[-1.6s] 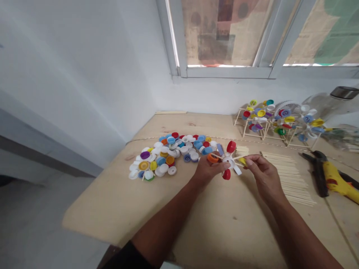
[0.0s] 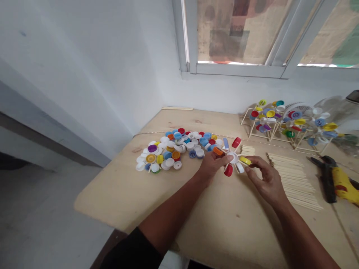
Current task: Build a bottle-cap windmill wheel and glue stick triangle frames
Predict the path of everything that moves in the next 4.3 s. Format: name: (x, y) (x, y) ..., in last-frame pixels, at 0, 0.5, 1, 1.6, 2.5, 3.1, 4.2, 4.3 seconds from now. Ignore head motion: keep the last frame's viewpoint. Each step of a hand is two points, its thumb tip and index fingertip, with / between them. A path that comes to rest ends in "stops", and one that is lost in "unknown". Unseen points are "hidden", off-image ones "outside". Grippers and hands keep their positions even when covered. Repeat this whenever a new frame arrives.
yellow bottle cap: (245, 161) (245, 162) (246, 163) (245, 163) (245, 163) (247, 167) stops
left hand: (233, 157)/(230, 158) (234, 158)/(232, 159) (235, 158)/(233, 160) (235, 158)/(232, 161) (234, 158)/(231, 160) (241, 169)/(230, 165) (241, 166)/(232, 165) (240, 166)/(232, 165)

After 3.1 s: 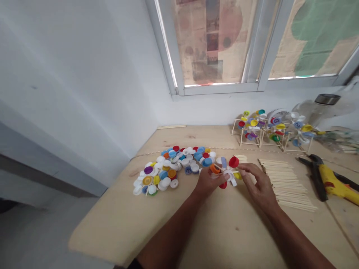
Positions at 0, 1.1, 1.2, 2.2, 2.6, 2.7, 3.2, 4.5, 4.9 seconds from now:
bottle-cap windmill wheel: (227, 172) (227, 172) (227, 172) (226, 173) (226, 173) (226, 173) (212, 162) (226, 172) (228, 173)
yellow bottle cap: (237, 176) (237, 178) (238, 178) (238, 178) (238, 178) (238, 178) (224, 161) (236, 173) (237, 174)
left hand: (232, 178)/(222, 176) (230, 176)/(224, 176) (230, 175)/(224, 176) (231, 178)/(226, 177) (231, 178)/(226, 179) (231, 178)/(226, 178) (215, 163)/(211, 162) (230, 177)/(225, 175) (232, 179)/(224, 179)
right hand: (242, 173)/(238, 168) (240, 173)/(236, 175) (241, 173)/(236, 175) (240, 173)/(236, 176) (239, 173)/(235, 174) (239, 172)/(235, 173) (238, 174)/(234, 171) stops

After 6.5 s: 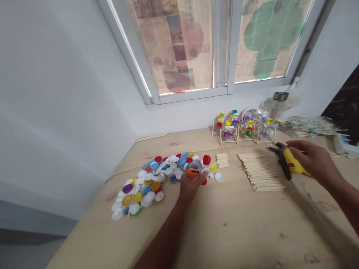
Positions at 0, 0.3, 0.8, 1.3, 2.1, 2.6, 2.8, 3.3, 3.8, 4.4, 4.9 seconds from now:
bottle-cap windmill wheel: (204, 170) (205, 170) (205, 169) (203, 169) (197, 165) stops
yellow bottle cap: (214, 168) (214, 169) (214, 169) (213, 168) (204, 163) stops
yellow hot glue gun: (291, 161) (291, 161) (291, 162) (303, 147) (228, 166) stops
left hand: (208, 172)/(201, 176) (208, 173)/(201, 177) (208, 172)/(201, 177) (208, 172)/(200, 175) (200, 168)/(195, 168) (201, 169)/(196, 169) stops
right hand: (289, 150)/(286, 147) (310, 175)/(306, 167) (300, 170)/(296, 163) (292, 153)/(289, 152) (225, 174)/(224, 173) (224, 177)/(224, 177) (224, 178)/(224, 178) (224, 178)/(224, 179) (224, 178)/(225, 178) stops

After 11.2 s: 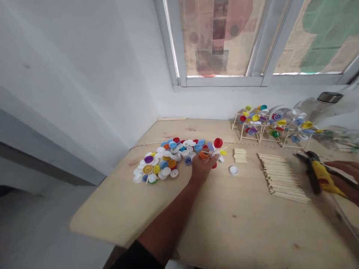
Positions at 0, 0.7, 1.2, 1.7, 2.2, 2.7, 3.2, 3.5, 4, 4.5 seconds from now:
bottle-cap windmill wheel: (214, 152) (214, 153) (221, 157) (228, 165) stops
yellow bottle cap: (223, 152) (223, 153) (230, 160) (236, 171) (238, 174) stops
white bottle cap: (233, 170) (234, 169) (246, 158) (244, 161) (239, 165) stops
left hand: (219, 156)/(213, 158) (219, 156)/(212, 159) (226, 163)/(218, 162) (233, 172)/(223, 169) (235, 172)/(228, 172) (233, 171)/(226, 171) (231, 167)/(225, 169) stops
right hand: (318, 173)/(313, 166) (233, 172)/(232, 167) (247, 160)/(246, 160) (246, 163)/(244, 165) (243, 165)/(242, 169) (244, 166)/(240, 171) (245, 168)/(238, 164) (245, 168)/(237, 165) (244, 169)/(236, 166) (240, 172)/(237, 166)

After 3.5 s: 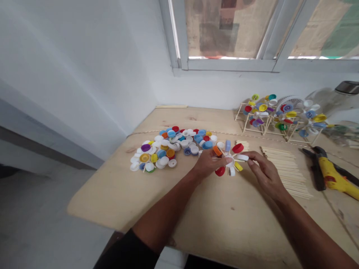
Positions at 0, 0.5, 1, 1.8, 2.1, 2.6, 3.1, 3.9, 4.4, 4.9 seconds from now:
right hand: (249, 162)/(239, 158) (247, 163)/(239, 159) (243, 166)/(240, 159) (241, 168)/(238, 164) (240, 168)/(238, 164) (241, 169)/(237, 164) (241, 168)/(237, 164) (241, 167)/(237, 163) (245, 166)/(243, 153) (245, 166)/(241, 156)

